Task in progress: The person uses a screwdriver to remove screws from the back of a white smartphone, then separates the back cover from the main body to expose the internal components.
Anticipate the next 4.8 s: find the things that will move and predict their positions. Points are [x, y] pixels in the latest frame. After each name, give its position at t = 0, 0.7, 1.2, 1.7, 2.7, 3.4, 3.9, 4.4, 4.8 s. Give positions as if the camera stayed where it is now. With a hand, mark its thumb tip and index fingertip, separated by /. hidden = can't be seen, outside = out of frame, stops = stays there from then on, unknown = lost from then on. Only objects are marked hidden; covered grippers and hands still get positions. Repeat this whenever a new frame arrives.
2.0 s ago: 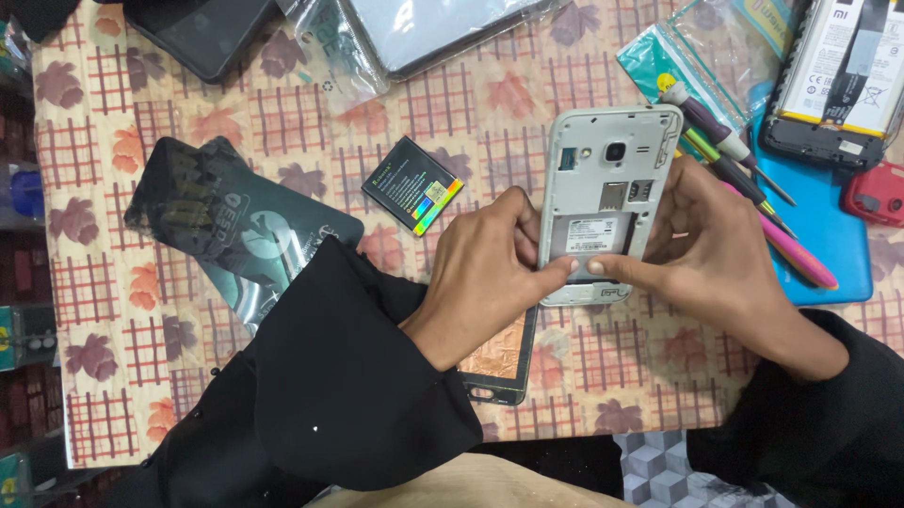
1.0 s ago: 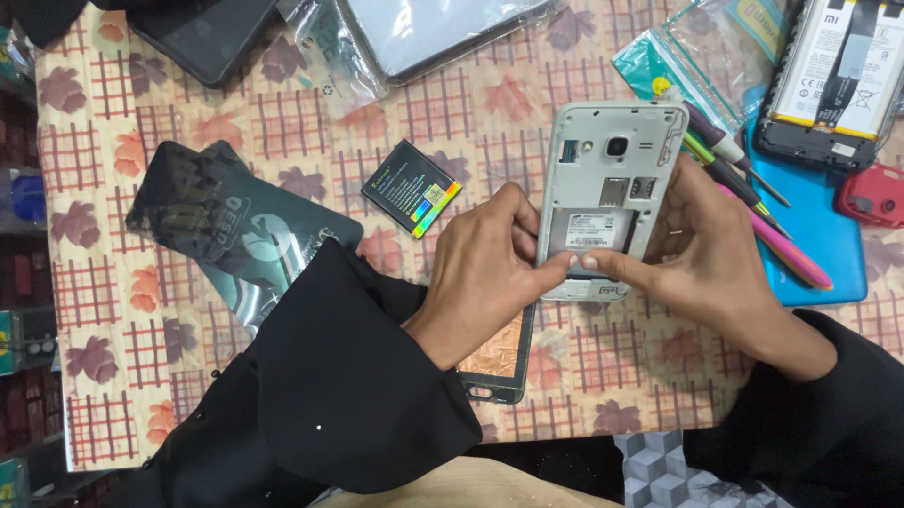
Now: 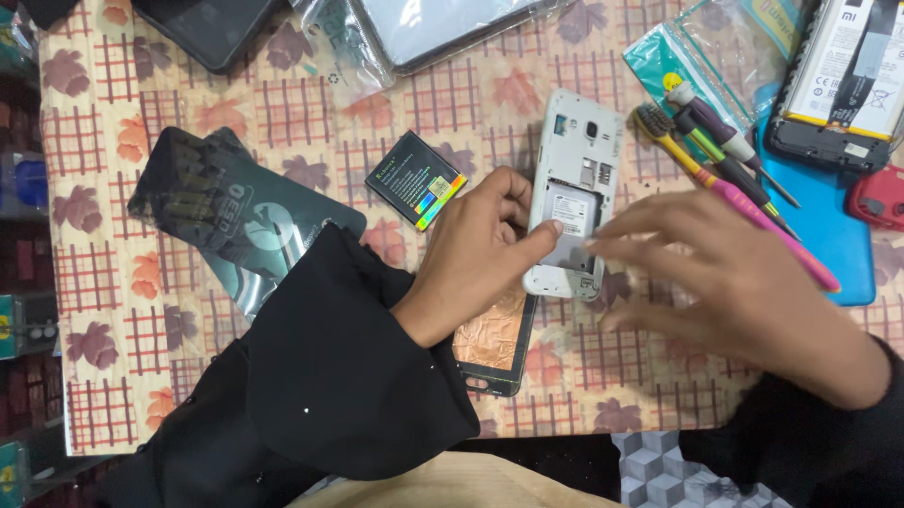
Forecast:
white phone back frame: [575, 192] [555, 159] [557, 223] [611, 259] [586, 271] [586, 270] [595, 276] [600, 261] [601, 261]
phone body with blue circuit board: [571, 210] [562, 179] [569, 244] [601, 283] [586, 294] [584, 294] stops
left hand: [556, 229]/[531, 210] [565, 228]/[544, 180] [591, 271]/[582, 191] [600, 308]/[596, 275] [573, 280]/[531, 198] [573, 278]/[542, 179] [585, 281]/[551, 177] [593, 273]/[556, 158] [590, 273]/[558, 161]
right hand: [609, 310]/[597, 232] [638, 245]/[640, 184] [617, 274]/[644, 257] [628, 268]/[646, 237] [603, 277]/[623, 182] [610, 271]/[622, 177] [638, 204]/[628, 160] [649, 191]/[636, 147] [648, 204]/[627, 148]

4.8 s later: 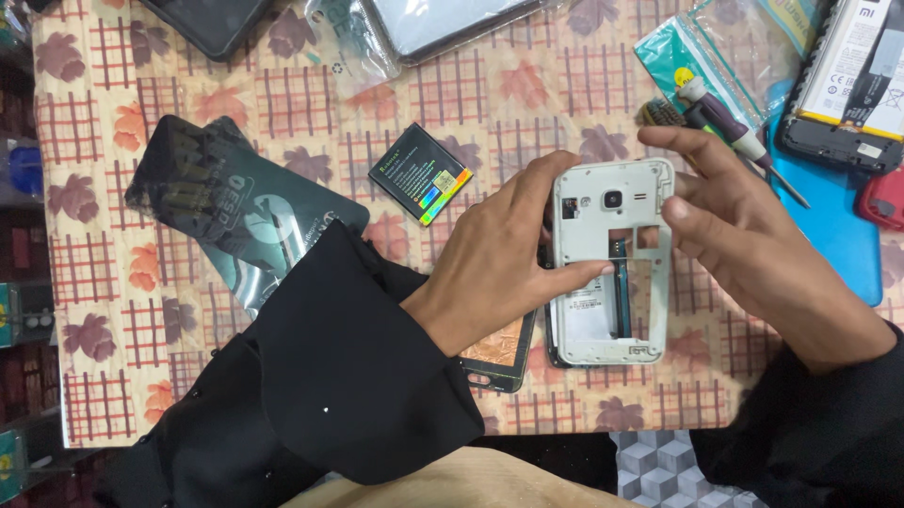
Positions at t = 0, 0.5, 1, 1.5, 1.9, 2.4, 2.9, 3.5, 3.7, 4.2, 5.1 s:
white phone back frame: [612, 258] [614, 265] [612, 264] [800, 170] [681, 184] [663, 191] [672, 184] [762, 165] [755, 175] [680, 233] [633, 270]
phone body with blue circuit board: [589, 286] [592, 290] [589, 278] [589, 278] [589, 278] [589, 278] [589, 278] [578, 277] stops
left hand: [600, 271]/[571, 155] [598, 273]/[571, 163] [605, 248]/[612, 186] [578, 224]/[580, 167] [577, 222]/[583, 155] [572, 224]/[582, 164] [571, 229]/[579, 167] [562, 258]/[560, 196] [556, 257]/[553, 197] [620, 260]/[608, 187] [619, 277]/[606, 266]
right hand: [661, 201]/[641, 142] [643, 222]/[629, 153] [638, 223]/[640, 145] [824, 167]/[825, 142] [678, 232]/[645, 199] [667, 231]/[653, 182] [672, 212]/[670, 165] [756, 169]/[790, 126] [759, 169]/[787, 119] [694, 241]/[682, 204] [652, 276]/[674, 254]

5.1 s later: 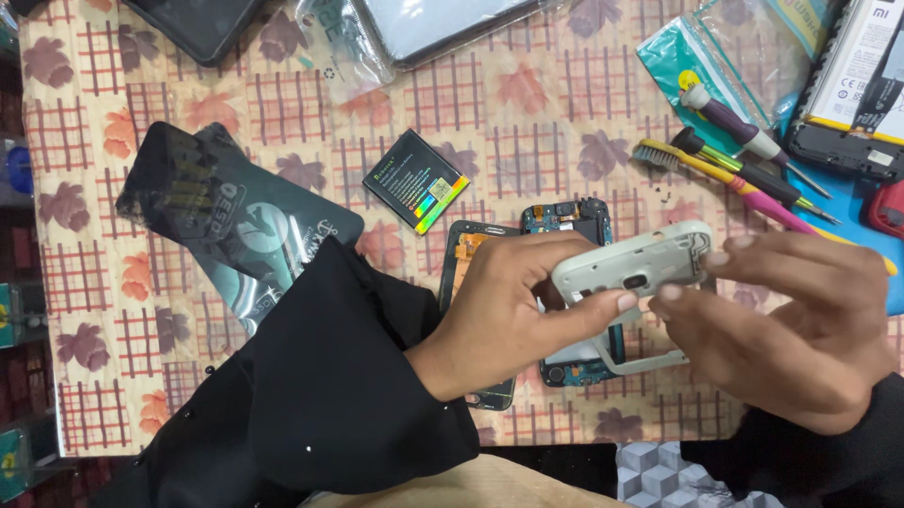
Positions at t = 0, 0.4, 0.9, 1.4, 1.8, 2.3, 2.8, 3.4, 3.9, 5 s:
white phone back frame: [638, 294] [626, 289] [621, 286] [620, 282] [630, 291] [626, 291] [629, 296] [625, 298] [619, 295] [616, 306]
left hand: [624, 304]/[611, 289] [628, 308]/[612, 290] [629, 307]/[602, 291] [625, 296]/[597, 288] [634, 318]/[612, 291] [624, 304]/[608, 290] [636, 323]/[607, 294] [640, 341]/[610, 295] [609, 278]/[599, 265] [609, 281]/[607, 232]
right hand: [659, 297]/[684, 280] [665, 309]/[662, 287] [645, 280]/[668, 270] [647, 284]/[654, 264] [643, 293]/[668, 279] [653, 284]/[671, 265] [654, 301]/[673, 284] [640, 313]/[670, 279] [724, 237]/[746, 230] [661, 278]/[648, 218]

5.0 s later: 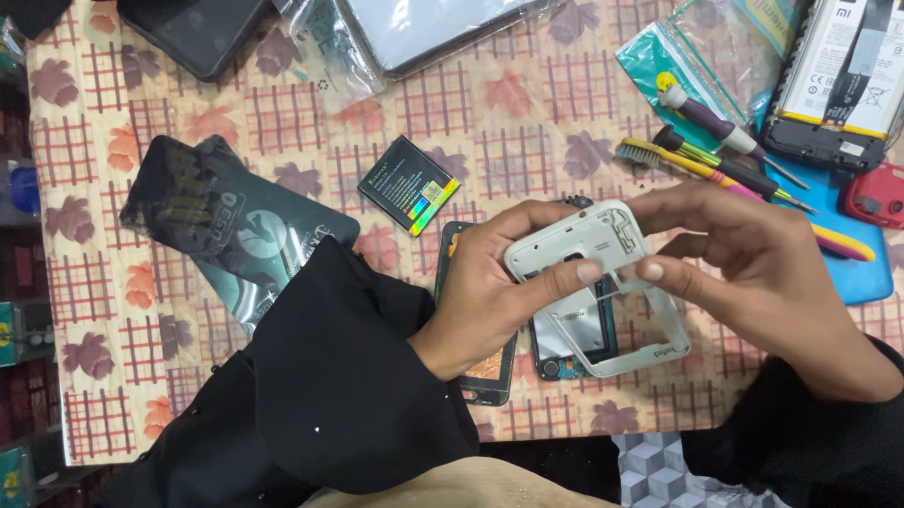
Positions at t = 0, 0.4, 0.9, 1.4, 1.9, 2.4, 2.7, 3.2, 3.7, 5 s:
white phone back frame: [599, 286] [613, 299] [615, 296] [619, 307] [622, 312] [549, 258] [447, 225] [459, 224] stops
left hand: [596, 271]/[593, 226] [608, 292]/[613, 238] [609, 297]/[611, 237] [611, 307]/[618, 241] [613, 311]/[613, 257] [553, 212]/[546, 156] [481, 160]/[460, 87] [552, 292]/[535, 201] [556, 316]/[549, 221] [536, 305]/[567, 230]
right hand: [646, 267]/[631, 212] [648, 281]/[643, 224] [643, 274]/[654, 173] [651, 285]/[668, 166] [642, 287]/[649, 185] [676, 209]/[670, 173] [611, 239]/[611, 205] [622, 235]/[604, 205] [610, 251]/[597, 219] [570, 392]/[554, 365]

